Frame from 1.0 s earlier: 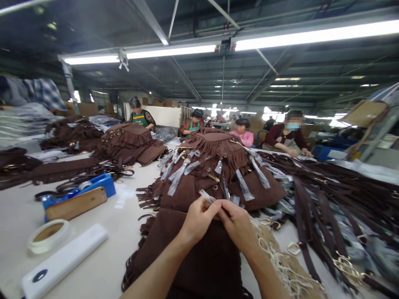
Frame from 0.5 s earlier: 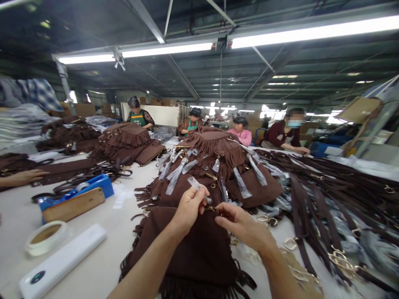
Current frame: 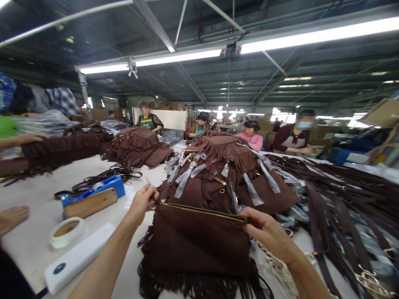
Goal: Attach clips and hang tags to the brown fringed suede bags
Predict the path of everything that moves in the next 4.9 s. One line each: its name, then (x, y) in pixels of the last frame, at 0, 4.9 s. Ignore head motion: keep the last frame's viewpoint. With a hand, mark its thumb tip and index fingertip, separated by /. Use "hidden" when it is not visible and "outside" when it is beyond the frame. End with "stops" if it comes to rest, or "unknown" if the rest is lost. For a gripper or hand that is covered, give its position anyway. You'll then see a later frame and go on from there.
brown fringed suede bag: (199, 248) (188, 246)
right hand: (241, 225)/(241, 228) outside

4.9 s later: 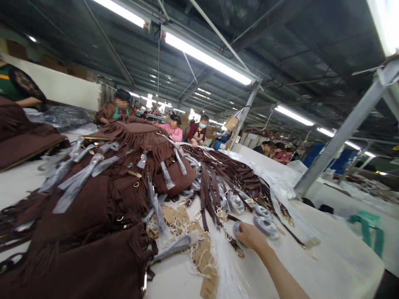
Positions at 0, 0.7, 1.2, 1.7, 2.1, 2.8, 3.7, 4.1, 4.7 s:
brown fringed suede bag: (84, 270) (84, 270) (84, 270) (84, 270) (84, 270) (84, 270) outside (89, 296) outside
coiled plastic-wrapped strap with gold clips: (239, 232) (169, 269) outside outside outside outside outside outside outside

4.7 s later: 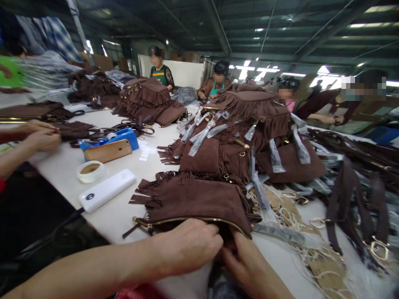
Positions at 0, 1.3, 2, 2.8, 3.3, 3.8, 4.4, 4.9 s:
brown fringed suede bag: (196, 206) (196, 201) (208, 201) (206, 199) (205, 197) (202, 195) stops
coiled plastic-wrapped strap with gold clips: (224, 288) (243, 298) outside outside outside (242, 283) (245, 278) (244, 281)
right hand: (225, 246)/(218, 226) (240, 218)/(231, 218) (244, 219)/(233, 214) (243, 224)/(239, 232) (239, 220)/(233, 222) (232, 221)/(230, 227) (237, 213)/(235, 217) (235, 216)/(231, 222)

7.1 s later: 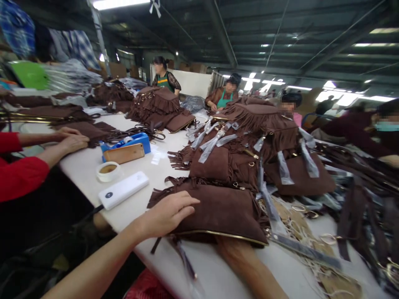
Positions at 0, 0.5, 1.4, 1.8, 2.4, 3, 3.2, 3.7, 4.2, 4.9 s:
brown fringed suede bag: (215, 213) (214, 214) (201, 206) (198, 206) (199, 207) (196, 204) (198, 205) (198, 205) (197, 205) (191, 207)
left hand: (192, 209)/(200, 207) (164, 225)/(173, 226) (163, 218)/(158, 224) (160, 212)/(159, 218) (229, 237)/(232, 241) (217, 236)/(228, 231) (243, 241)/(249, 239) (252, 253)/(258, 242) (252, 256)/(260, 243) (259, 243)/(264, 245)
right hand: (217, 224)/(207, 206) (181, 257)/(171, 247) (208, 235)/(207, 237) (285, 266)/(282, 272) (259, 263)/(262, 264) (267, 261)/(268, 264) (276, 247)/(271, 248) (275, 265)/(274, 266) (287, 252)/(281, 245) (290, 274)/(290, 283)

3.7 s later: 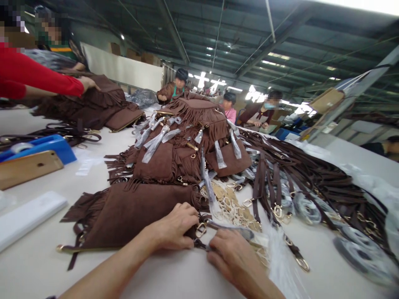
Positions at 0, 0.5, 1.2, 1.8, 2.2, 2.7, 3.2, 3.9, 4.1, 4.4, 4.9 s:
brown fringed suede bag: (142, 214) (141, 214) (135, 218) (135, 218) (135, 217) (139, 214) (139, 214) (139, 214) (143, 210) (143, 212) (141, 213)
kraft hang tag with white string: hidden hidden hidden (217, 189) (230, 187) (231, 235) (217, 246) (225, 247) (248, 270) (231, 256) hidden
left hand: (192, 246)/(196, 233) (192, 248)/(198, 233) (197, 233)/(202, 232) (197, 237)/(203, 225) (199, 225)/(203, 216) (208, 216)/(203, 231) (211, 227)/(205, 228) (219, 234)/(213, 240) (203, 228)/(209, 233) (194, 230)/(200, 237) (192, 227)/(200, 232)
right hand: (211, 247)/(210, 249) (219, 231)/(215, 226) (222, 249)/(223, 255) (222, 180)/(221, 185) (235, 167)/(234, 173) (234, 204)/(232, 213) (206, 228)/(199, 213) (225, 235)/(226, 252) (233, 241)/(235, 253) (221, 234)/(220, 242) (213, 230)/(213, 240)

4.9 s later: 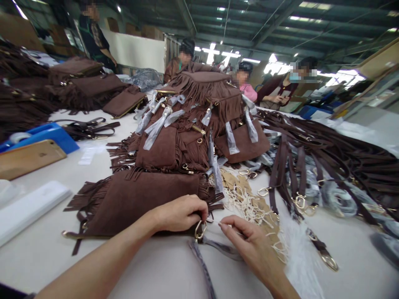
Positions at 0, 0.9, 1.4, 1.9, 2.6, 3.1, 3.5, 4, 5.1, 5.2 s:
left hand: (197, 219)/(205, 225) (196, 221)/(203, 220) (198, 221)/(203, 224) (199, 221)/(204, 230) (198, 221)/(203, 232) (196, 221)/(200, 231) (196, 220)/(204, 223) (196, 201)/(199, 206) (199, 214)/(196, 215) (197, 209)/(197, 210)
right hand: (221, 224)/(220, 233) (218, 219)/(219, 231) (218, 220)/(218, 229) (220, 223)/(217, 227) (218, 226)/(215, 232) (213, 227)/(210, 234) (210, 227)/(208, 235) (216, 221)/(211, 215) (205, 205)/(205, 214) (204, 207)/(201, 213)

